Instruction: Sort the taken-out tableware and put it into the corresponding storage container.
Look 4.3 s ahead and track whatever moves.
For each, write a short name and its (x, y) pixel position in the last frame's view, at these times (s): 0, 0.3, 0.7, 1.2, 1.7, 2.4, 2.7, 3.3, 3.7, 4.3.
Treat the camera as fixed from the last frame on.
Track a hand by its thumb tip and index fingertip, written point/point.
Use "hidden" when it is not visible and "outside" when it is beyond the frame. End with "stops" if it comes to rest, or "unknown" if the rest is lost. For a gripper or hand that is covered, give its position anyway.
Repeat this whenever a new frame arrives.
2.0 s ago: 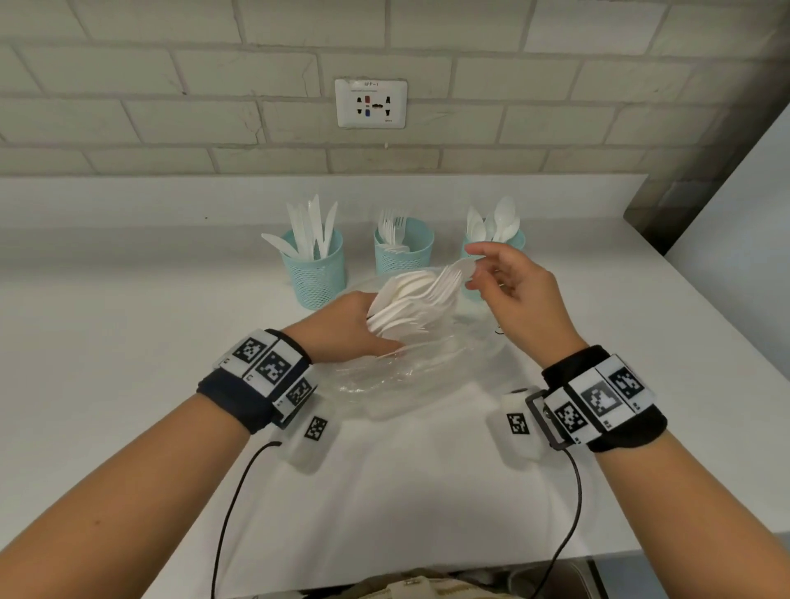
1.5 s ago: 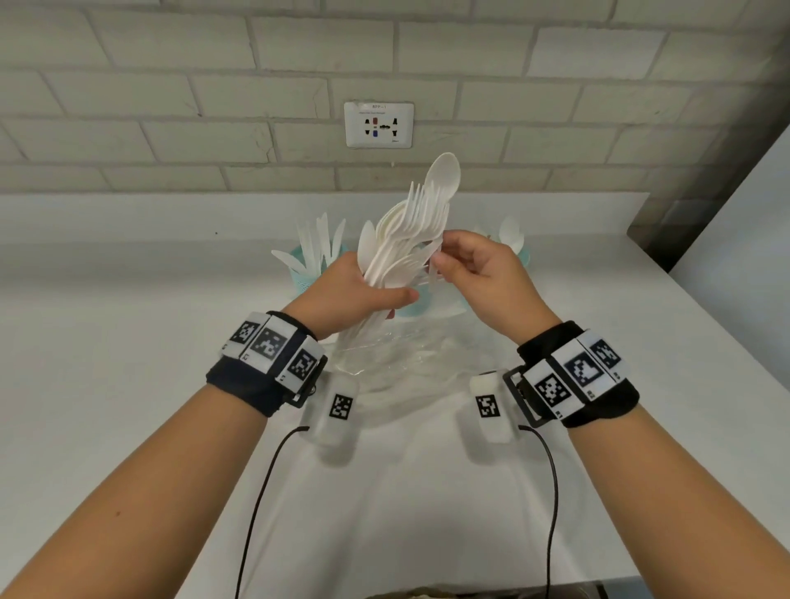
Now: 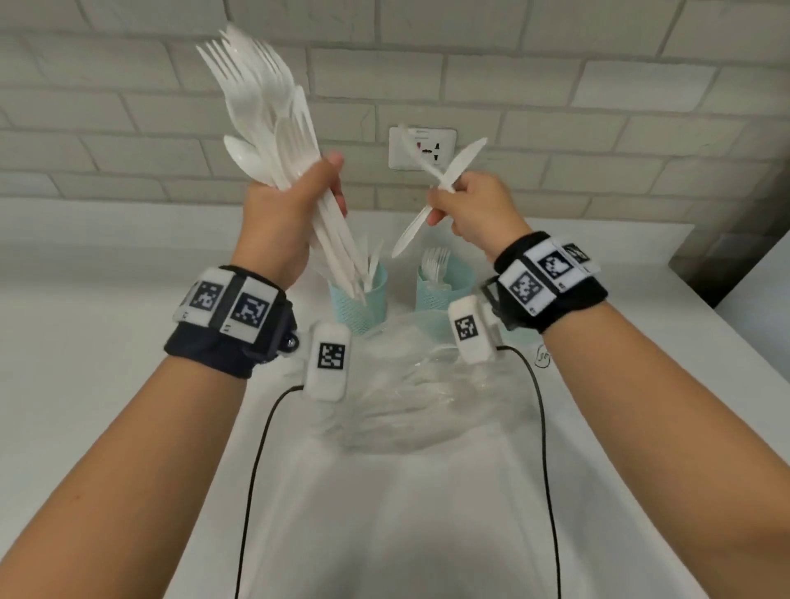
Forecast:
bunch of white plastic cutlery: (290, 161) (272, 171) (297, 202) (404, 207) (426, 231) (437, 247) (435, 250) (433, 257) (434, 252) (432, 248)
white plastic knife: (437, 198) (376, 235) hidden hidden hidden hidden hidden hidden hidden hidden
white plastic spoon: (426, 163) (379, 228) (386, 208) (472, 163) (480, 186) (499, 211) (489, 221) (497, 206) (517, 192) (527, 169)
white plastic fork: hidden hidden hidden hidden hidden hidden hidden (451, 272) (453, 265) (452, 252)
left hand: (337, 163)/(332, 175) (317, 171)/(306, 185) (337, 202)/(323, 210) (443, 216)/(427, 200) (468, 253)/(453, 236) (474, 281)/(465, 256) (469, 287)/(462, 259) (462, 293)/(450, 281) (472, 286)/(452, 275) (470, 267)/(451, 267)
right hand: (430, 191)/(432, 197) (367, 239)/(374, 251) (385, 199)/(396, 209) (437, 174)/(440, 182) (443, 208)/(450, 210) (471, 229)/(465, 236) (466, 244)/(456, 245) (469, 227)/(467, 218) (480, 203)/(486, 196) (483, 181)/(489, 166)

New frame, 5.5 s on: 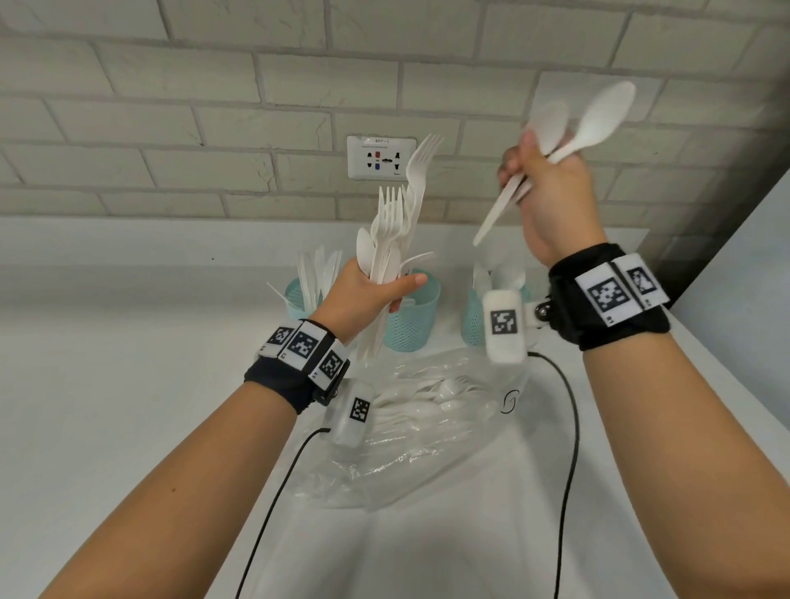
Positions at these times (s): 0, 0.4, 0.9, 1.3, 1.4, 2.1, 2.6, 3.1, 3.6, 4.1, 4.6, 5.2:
bunch of white plastic cutlery: (383, 262) (387, 259) (396, 264) (378, 263) (368, 256) (354, 243) (331, 246) (341, 252) (347, 253) (340, 249) (265, 245) (285, 254)
white plastic spoon: (574, 144) (557, 226) hidden hidden hidden hidden hidden hidden hidden hidden hidden hidden
white plastic spoon: (521, 173) (529, 247) hidden hidden hidden hidden hidden hidden hidden hidden hidden hidden
white plastic fork: (415, 185) (419, 189) (443, 226) (459, 198) (485, 192) (446, 220) (420, 231) hidden hidden hidden hidden hidden
white plastic fork: (405, 263) (410, 265) (423, 271) (406, 267) (392, 257) (409, 228) (410, 245) hidden hidden hidden hidden hidden
white plastic knife: hidden hidden hidden hidden hidden hidden hidden hidden (364, 253) (370, 262) (353, 216) hidden
white plastic forks: hidden hidden hidden hidden hidden hidden hidden hidden hidden hidden (246, 210) (276, 219)
left hand: (422, 273)/(402, 288) (424, 275)/(406, 286) (437, 285)/(417, 296) (419, 278)/(403, 287) (407, 268)/(393, 282) (391, 241)/(382, 257) (371, 255)/(351, 252) (385, 262)/(366, 253) (392, 266)/(385, 248) (371, 240)/(382, 249) (299, 238)/(296, 251) (320, 255)/(316, 261)
right hand: (521, 137)/(521, 133) (530, 223)/(526, 219) (479, 201)/(477, 200) (481, 167)/(466, 163) (503, 159)/(492, 150) (426, 189)/(428, 181) (401, 223)/(406, 212) (394, 239)/(405, 232) (365, 239)/(361, 233) (389, 220)/(388, 223) (382, 172)/(385, 174) (307, 196)/(315, 193)

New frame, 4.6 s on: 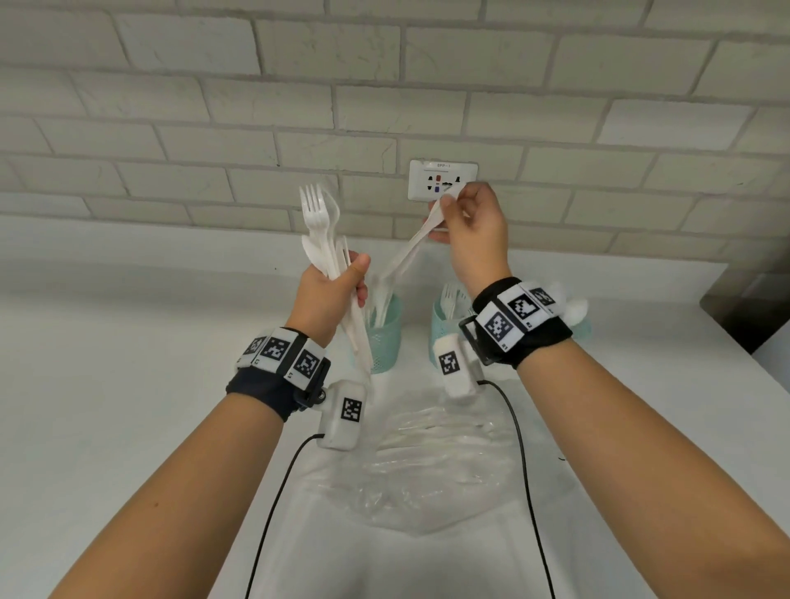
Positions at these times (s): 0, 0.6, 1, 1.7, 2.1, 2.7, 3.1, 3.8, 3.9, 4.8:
bunch of white plastic cutlery: (333, 262) (350, 271) (373, 270) (420, 270) (406, 267) (424, 273) (427, 272) (430, 270) (430, 270) (440, 274)
white plastic forks: (320, 228) (345, 238) (395, 236) (499, 224) (502, 256) hidden hidden hidden hidden hidden
white plastic spoons: hidden hidden hidden hidden hidden (449, 237) (458, 242) (462, 237) (466, 234) (588, 204)
left hand: (365, 257)/(361, 268) (383, 274)/(378, 280) (409, 284)/(395, 284) (449, 290)/(439, 293) (437, 268)/(426, 279) (461, 291)/(450, 281) (458, 293)/(451, 283) (466, 278)/(458, 277) (465, 272)/(457, 275) (470, 266)/(468, 285)
right hand: (449, 198)/(452, 200) (377, 219)/(384, 215) (387, 239)/(400, 220) (522, 206)/(518, 181) (514, 236)/(506, 218) (424, 229)/(441, 221) (457, 232)/(451, 215) (456, 219)/(465, 203) (460, 218)/(467, 204) (598, 176)/(620, 155)

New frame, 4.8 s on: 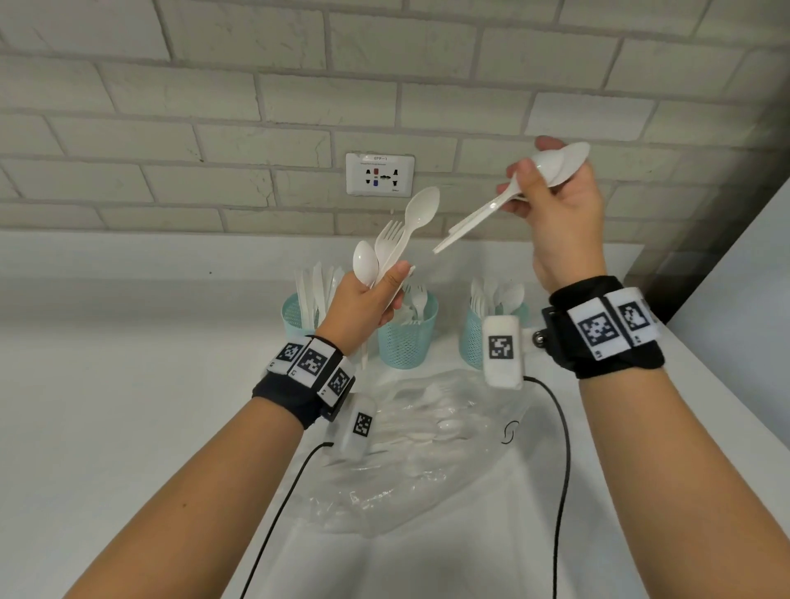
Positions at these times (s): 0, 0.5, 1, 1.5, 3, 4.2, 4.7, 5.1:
bunch of white plastic cutlery: (377, 269) (382, 272) (382, 278) (366, 282) (355, 270) (371, 275) (365, 288) (299, 275)
white plastic spoons: (512, 194) (510, 295) hidden hidden hidden hidden hidden hidden
white plastic spoon: (410, 225) (412, 234) (419, 237) (423, 225) (535, 245) hidden hidden hidden
white plastic spoon: (365, 267) (367, 271) (372, 275) (359, 276) (530, 254) hidden hidden hidden
white plastic fork: (385, 251) (388, 255) (392, 263) (376, 265) (358, 249) (372, 249) (390, 239) (430, 239)
left hand: (405, 260)/(406, 280) (406, 266)/(407, 288) (411, 273)/(415, 291) (401, 279)/(389, 295) (382, 261)/(387, 266) (408, 272)/(398, 282) (406, 285)/(391, 291) (308, 213)/(314, 244)
right hand: (519, 166)/(537, 146) (491, 291)/(514, 273) (429, 211)/(412, 213) (401, 208)/(398, 207) (539, 227)/(533, 209) (394, 224)/(385, 222) (402, 204)/(392, 204) (442, 213)/(436, 200)

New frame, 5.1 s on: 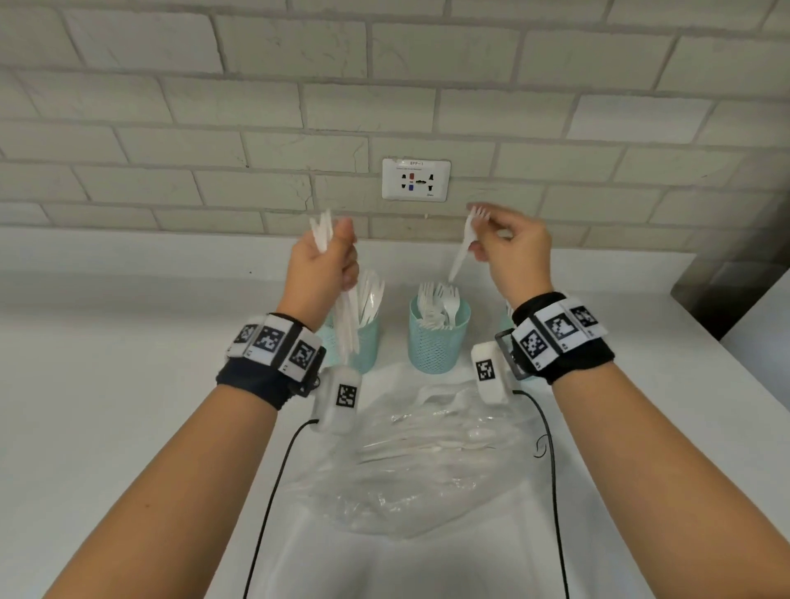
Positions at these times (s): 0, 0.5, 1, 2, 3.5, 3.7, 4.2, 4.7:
bunch of white plastic cutlery: (336, 278) (323, 244) (352, 302) hidden hidden hidden hidden hidden
white plastic fork: (465, 245) (428, 306) hidden hidden hidden hidden hidden hidden
second bunch of white plastic cutlery: hidden (429, 437) (429, 437) (444, 443) (447, 434) (448, 434) (458, 436) (460, 440)
left hand: (347, 218)/(352, 247) (329, 181)/(329, 203) (374, 290)/(354, 262) (413, 483)/(405, 431) (432, 502)/(434, 431) (434, 500)/(429, 425) (439, 488)/(438, 419) (441, 475)/(440, 420)
right hand: (479, 219)/(472, 205) (439, 312)/(435, 298) (439, 301)/(437, 277) (489, 469)/(481, 443) (486, 433)/(480, 383) (485, 436)/(486, 403) (490, 447)/(478, 405) (502, 456)/(480, 412)

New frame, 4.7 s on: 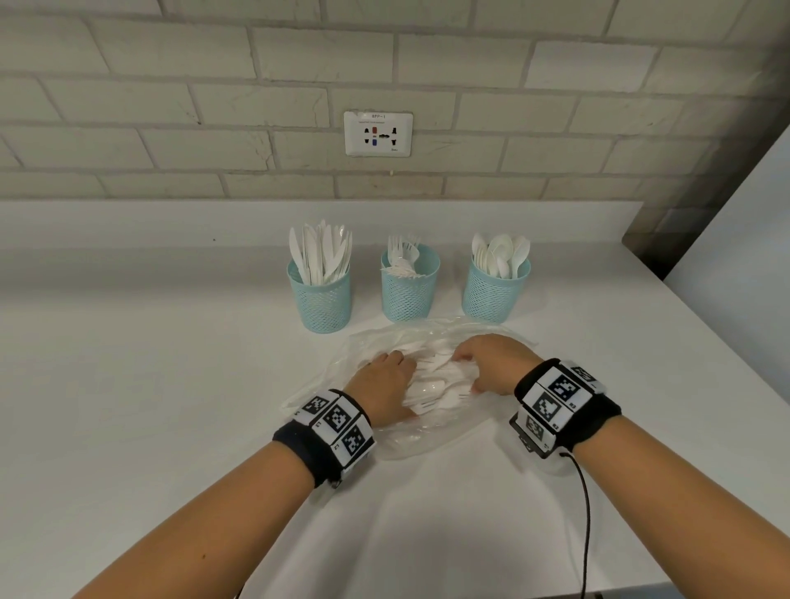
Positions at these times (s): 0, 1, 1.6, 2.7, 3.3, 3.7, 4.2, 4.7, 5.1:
second bunch of white plastic cutlery: (434, 380) (444, 376) (444, 358) (393, 277) (386, 292) (387, 292) (391, 293) (385, 287) (388, 286)
white plastic spoon: hidden hidden hidden (432, 230) (455, 200) (427, 224) (514, 186) (514, 243) hidden
white plastic spoon: hidden hidden hidden (379, 231) (389, 248) (398, 242) (475, 206) (506, 248) hidden
left hand: (418, 412)/(415, 365) (431, 407)/(421, 380) (423, 390)/(427, 359) (418, 301)/(425, 295) (415, 311)/(411, 313) (414, 310)/(411, 312) (415, 304)/(410, 311) (410, 292)/(414, 294) (413, 294)/(416, 296)
right hand: (473, 390)/(452, 354) (469, 383)/(453, 349) (478, 361)/(466, 340) (432, 216)/(418, 210) (465, 163)/(449, 150) (384, 226)/(392, 204) (512, 148)/(502, 149) (502, 224)/(503, 218) (455, 201)/(456, 204)

